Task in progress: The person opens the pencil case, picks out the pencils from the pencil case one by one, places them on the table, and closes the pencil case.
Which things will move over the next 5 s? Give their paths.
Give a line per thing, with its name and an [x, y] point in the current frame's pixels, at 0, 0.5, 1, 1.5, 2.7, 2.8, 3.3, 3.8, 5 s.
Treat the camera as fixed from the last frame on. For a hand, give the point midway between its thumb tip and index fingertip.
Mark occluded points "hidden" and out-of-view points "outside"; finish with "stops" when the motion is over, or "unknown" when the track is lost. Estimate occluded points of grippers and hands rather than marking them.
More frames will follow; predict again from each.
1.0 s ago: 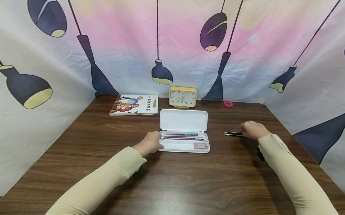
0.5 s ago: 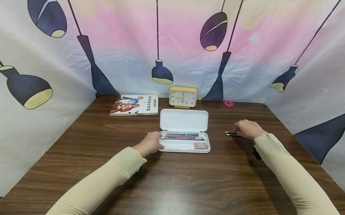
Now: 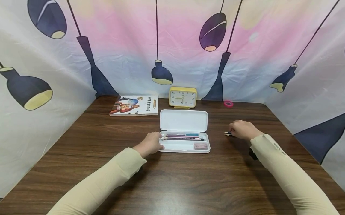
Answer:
right hand: [229, 132] [222, 133] [217, 134] [211, 136] [193, 137] [191, 138] [186, 140] [185, 140] [194, 139]

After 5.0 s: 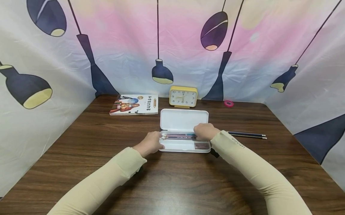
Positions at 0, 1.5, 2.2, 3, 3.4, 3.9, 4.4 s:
pink striped pencil: [183, 138] [184, 136] [186, 135] [190, 134] [193, 133] [200, 134] [209, 135]
right hand: [195, 138] [196, 138] [202, 136] [208, 136] [210, 136] [215, 137] [223, 138]

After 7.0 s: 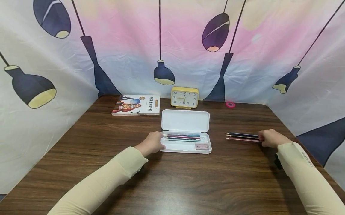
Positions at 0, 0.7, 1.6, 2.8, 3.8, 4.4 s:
right hand: [259, 144] [256, 140] [240, 131] [220, 133] [198, 138] [186, 138]

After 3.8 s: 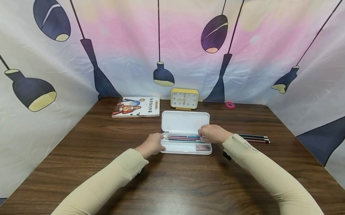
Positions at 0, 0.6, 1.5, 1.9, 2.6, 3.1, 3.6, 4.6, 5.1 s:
red pencil: [184, 139] [184, 139] [183, 139] [183, 139] [184, 138] [187, 136] [194, 134] [208, 134] [215, 135]
right hand: [198, 139] [186, 139] [184, 138] [184, 138] [184, 140] [188, 137] [196, 136] [208, 136] [215, 137]

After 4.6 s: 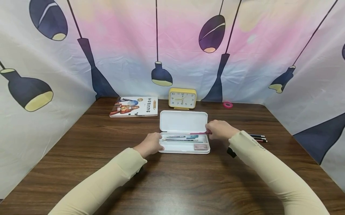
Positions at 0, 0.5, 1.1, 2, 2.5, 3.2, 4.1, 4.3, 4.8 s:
red pencil: [206, 133] [213, 134] [222, 133] [229, 135] [233, 137] [238, 139] [244, 141] stops
right hand: [206, 135] [213, 137] [221, 137] [228, 137] [233, 139] [238, 141] [244, 142] stops

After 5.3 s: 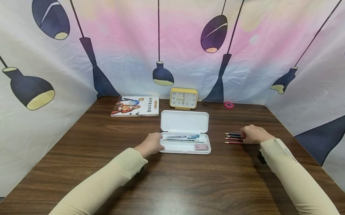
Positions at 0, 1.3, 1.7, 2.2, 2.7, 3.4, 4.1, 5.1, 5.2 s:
right hand: [242, 139] [231, 140] [226, 140] [223, 140] [218, 139] [209, 139] [198, 139] [187, 140] [187, 140]

